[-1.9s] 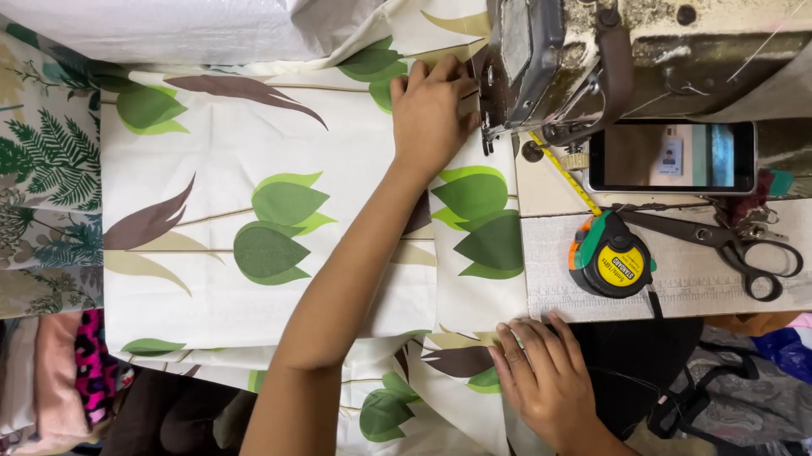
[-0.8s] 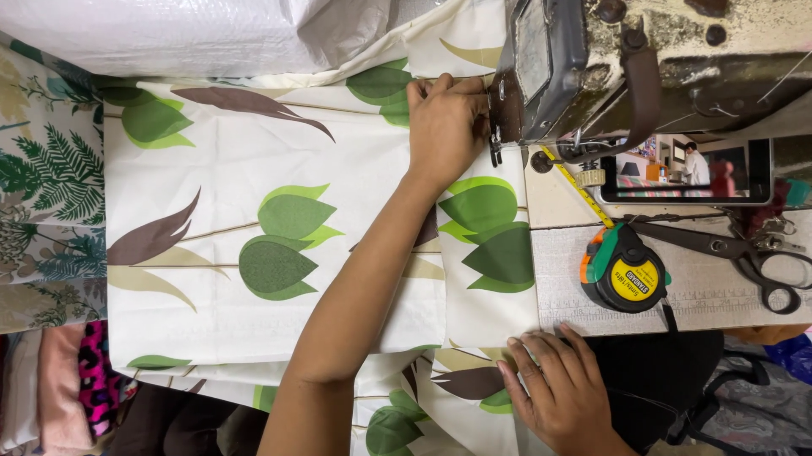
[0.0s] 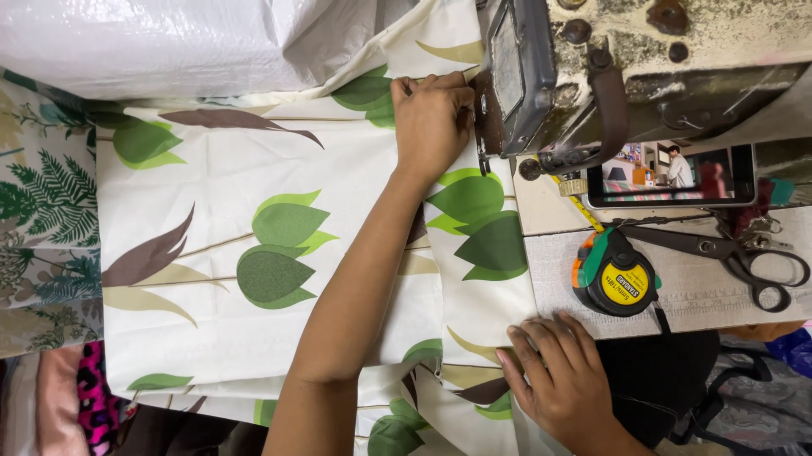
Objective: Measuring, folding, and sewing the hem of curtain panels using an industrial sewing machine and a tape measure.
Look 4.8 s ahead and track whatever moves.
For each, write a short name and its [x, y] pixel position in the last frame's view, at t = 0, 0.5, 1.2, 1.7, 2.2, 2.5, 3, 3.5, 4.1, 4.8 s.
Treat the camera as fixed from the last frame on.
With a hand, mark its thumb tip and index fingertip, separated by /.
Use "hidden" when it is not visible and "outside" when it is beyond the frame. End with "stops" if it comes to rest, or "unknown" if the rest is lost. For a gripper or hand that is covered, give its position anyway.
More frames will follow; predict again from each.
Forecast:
white leaf-print curtain panel: [317, 247] [317, 233] [305, 207] [296, 190] [286, 174] [280, 164] [269, 174] [287, 194] [325, 237] [328, 262]
left hand: [453, 115]/[465, 121] [462, 85]/[473, 82] [475, 28]/[460, 34] outside outside outside outside outside [208, 251]/[159, 200] [198, 231]/[140, 194]
right hand: [497, 351]/[510, 335] [488, 329]/[509, 302] [468, 294]/[496, 254] [457, 273]/[486, 225] [452, 251]/[480, 200] [452, 244]/[480, 189] [455, 239]/[480, 178] [454, 269]/[471, 207] [511, 362]/[553, 326] unknown

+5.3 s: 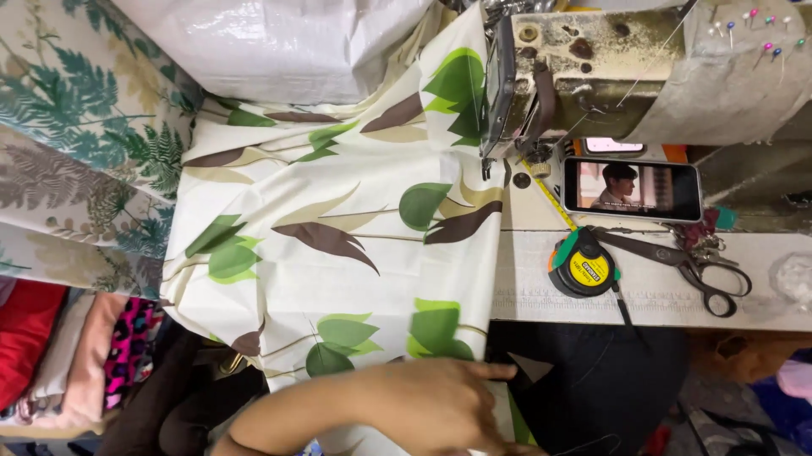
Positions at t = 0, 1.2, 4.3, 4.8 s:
white leaf-print curtain panel: [349, 241] [356, 257] [320, 437] [324, 411]
left hand: [487, 455]/[486, 452] [160, 53]/[173, 72] outside outside
right hand: [412, 445]/[424, 440] [495, 312]/[503, 315] unknown

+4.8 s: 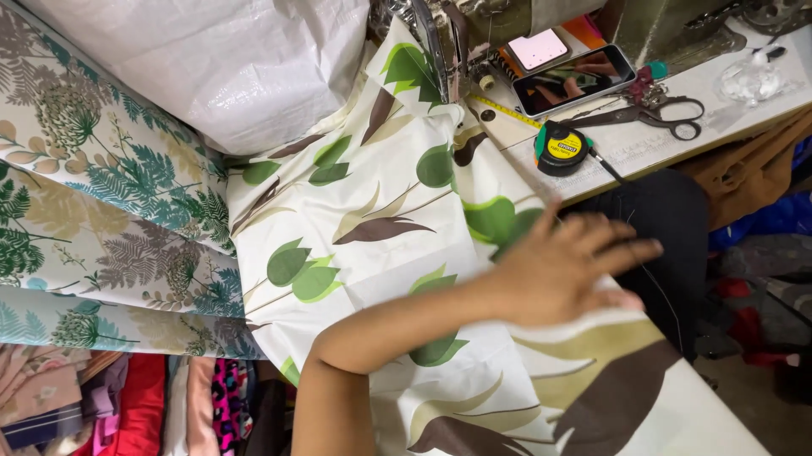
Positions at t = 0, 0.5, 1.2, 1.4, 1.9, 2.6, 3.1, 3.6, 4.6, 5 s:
white leaf-print curtain panel: [400, 279] [400, 248] [385, 204] [379, 200] [380, 172] [380, 176] [380, 187] [382, 190] [376, 199] [380, 204]
black, green and orange tape measure: [562, 148] [562, 148] [562, 148] [562, 148] [562, 148] [562, 148] [562, 148] [562, 148] [696, 145] [607, 150]
left hand: [629, 302]/[648, 240] [605, 334]/[608, 301] [291, 202]/[267, 191] [281, 176]/[261, 164] [457, 143]/[449, 131] [457, 90]/[441, 77] [463, 128]/[451, 103] [477, 200]/[481, 175] [471, 214]/[466, 206] [467, 219]/[464, 222]

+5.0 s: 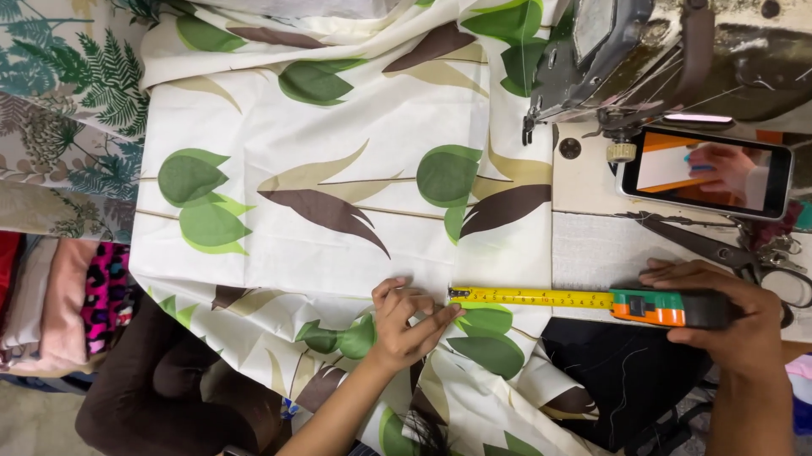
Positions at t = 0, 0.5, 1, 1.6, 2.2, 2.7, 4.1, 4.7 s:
black, green and orange tape measure: [672, 308] [666, 308] [667, 314] [667, 309] [666, 308] [667, 308] [667, 312] [674, 371]
left hand: [458, 307]/[453, 311] [458, 307]/[452, 312] [454, 308]/[446, 307] [469, 307]/[456, 288] [472, 306]/[468, 282] [471, 306]/[471, 281] [473, 305]/[472, 284] [484, 308]/[476, 287]
right hand: [663, 338]/[660, 285] [658, 333]/[652, 283] [664, 339]/[657, 288] [662, 332]/[657, 285] [664, 334]/[657, 282] [664, 333]/[657, 285] [664, 338]/[659, 287] [677, 389]/[651, 344]

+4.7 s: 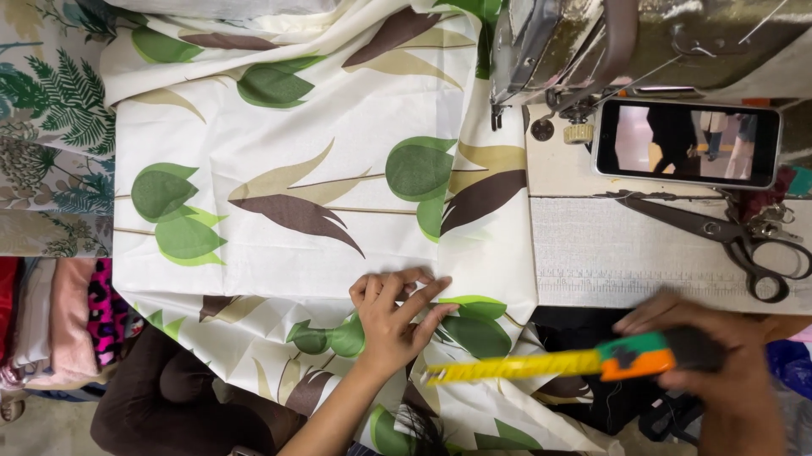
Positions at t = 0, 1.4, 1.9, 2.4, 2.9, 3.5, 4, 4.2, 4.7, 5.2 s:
white leaf-print curtain panel: [330, 222] [327, 216] [325, 212] [312, 220] [313, 216] [319, 219] [325, 216] stops
black, green and orange tape measure: [660, 353] [488, 388] [601, 394] [653, 300] [641, 298] [640, 303] [716, 306] [729, 305] stops
left hand: [457, 302]/[447, 281] [461, 290]/[470, 262] [442, 309]/[439, 263] [434, 308]/[417, 240] [434, 306]/[419, 240] [437, 306]/[425, 243] [446, 313]/[454, 288] [448, 306]/[474, 293] [458, 301]/[487, 290] [462, 300]/[488, 294]
right hand: [653, 376]/[629, 329] [473, 406]/[483, 388] [600, 428]/[582, 371] [640, 330]/[652, 276] [623, 328]/[635, 275] [626, 332]/[638, 276] [712, 330]/[714, 281] [724, 326]/[724, 278] stops

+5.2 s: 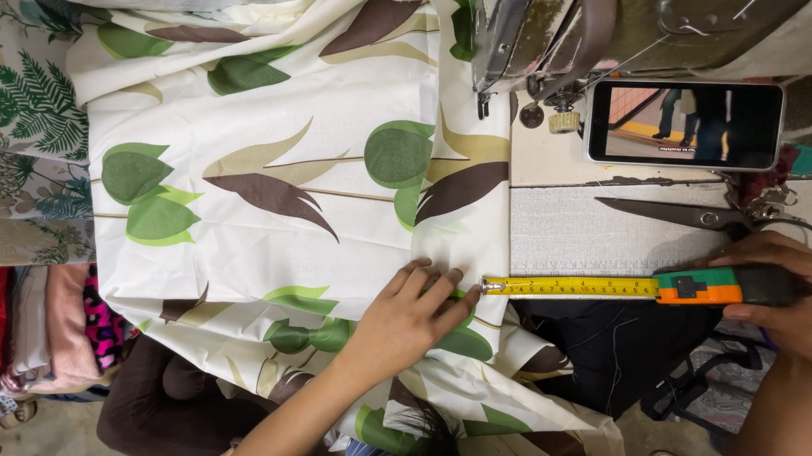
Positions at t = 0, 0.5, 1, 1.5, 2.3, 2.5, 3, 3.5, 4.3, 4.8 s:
white leaf-print curtain panel: [311, 215] [304, 216] [296, 224] [293, 225] [289, 214] [287, 214] [285, 213] [283, 201] [278, 189] [278, 168]
black, green and orange tape measure: [723, 286] [664, 297] [623, 237] [630, 238] stops
left hand: [451, 295]/[477, 288] [451, 306]/[474, 291] [445, 307]/[470, 293] [431, 301]/[467, 293] [486, 75]/[484, 53] [482, 65]/[480, 75] [473, 59]/[478, 71] [490, 25]/[475, 35] outside outside
right hand: [720, 308]/[718, 259] [632, 286]/[695, 288] [573, 251]/[617, 246] [473, 311]/[476, 304] [467, 306]/[468, 300] [465, 305]/[468, 296] [465, 303]/[469, 291] [452, 280]/[472, 260] [442, 244]/[471, 212] [437, 211]/[467, 178]

